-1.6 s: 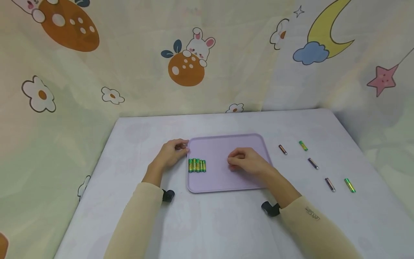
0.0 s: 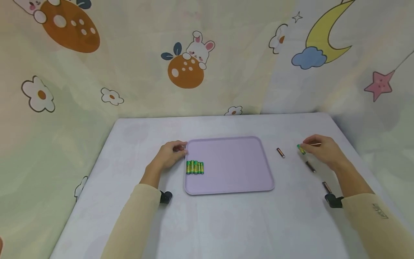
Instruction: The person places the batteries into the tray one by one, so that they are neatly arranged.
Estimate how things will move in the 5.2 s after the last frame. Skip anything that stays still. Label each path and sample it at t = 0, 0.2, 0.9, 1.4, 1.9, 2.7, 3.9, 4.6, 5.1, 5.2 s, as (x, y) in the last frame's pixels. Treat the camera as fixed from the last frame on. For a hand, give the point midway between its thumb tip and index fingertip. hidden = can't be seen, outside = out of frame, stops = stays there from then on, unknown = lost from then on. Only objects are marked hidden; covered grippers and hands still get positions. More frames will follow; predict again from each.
small green battery: (301, 149) (301, 149) (299, 147) (278, 147) (242, 155) (213, 164) (206, 170) stops
right hand: (305, 144) (307, 144) (304, 148) (281, 146) (243, 154) (214, 164) (245, 166) (273, 171) (305, 174) (312, 175)

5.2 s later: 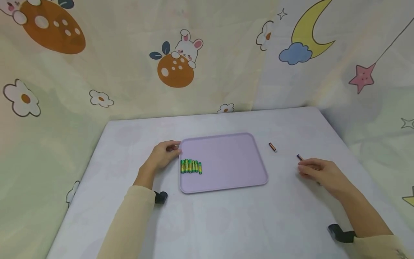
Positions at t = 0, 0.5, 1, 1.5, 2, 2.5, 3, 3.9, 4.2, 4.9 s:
green battery: (336, 179) (336, 179) (336, 179) (335, 177) (309, 161) (261, 154) (226, 159) (202, 165) stops
right hand: (302, 167) (332, 169) (344, 175) (340, 176) (310, 158) (263, 151) (227, 157) (214, 160) (223, 161) (242, 159)

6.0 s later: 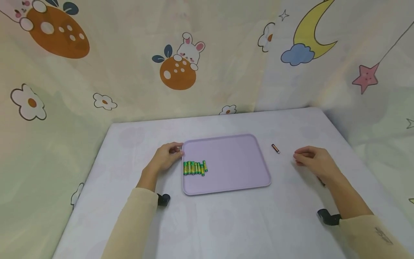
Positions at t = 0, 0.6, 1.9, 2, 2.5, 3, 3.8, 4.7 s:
dark purple and orange battery: (305, 161) (305, 161) (287, 153) (281, 153) (239, 154) (214, 164) (207, 166) (207, 166)
right hand: (297, 155) (319, 153) (289, 154) (282, 153) (241, 154) (215, 164) (216, 164) (244, 157)

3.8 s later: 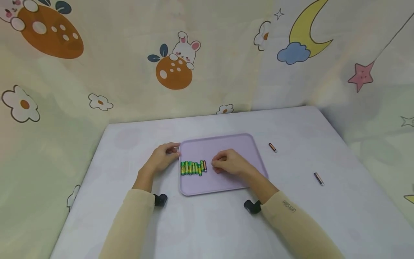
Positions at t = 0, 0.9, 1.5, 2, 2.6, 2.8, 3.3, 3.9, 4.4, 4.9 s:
dark purple and orange battery: (273, 147) (273, 147) (273, 147) (273, 147) (270, 146) (268, 147) (247, 147) (219, 162) (207, 165) (207, 165)
right hand: (214, 164) (241, 157) (261, 146) (273, 142) (274, 146) (269, 146) (249, 147) (220, 161) (216, 160) (227, 160)

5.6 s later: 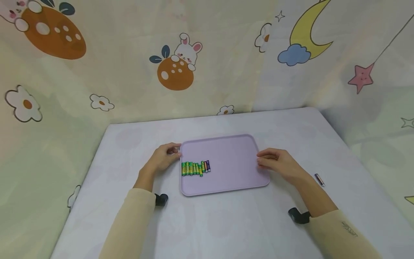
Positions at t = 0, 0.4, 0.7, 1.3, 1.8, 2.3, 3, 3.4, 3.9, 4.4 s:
dark purple and orange battery: (320, 180) (320, 180) (320, 180) (320, 180) (318, 180) (306, 175) (266, 162) (243, 162) (219, 163) (210, 165)
right hand: (260, 159) (284, 158) (298, 159) (319, 167) (320, 175) (307, 172) (267, 158) (244, 159) (220, 160) (218, 159)

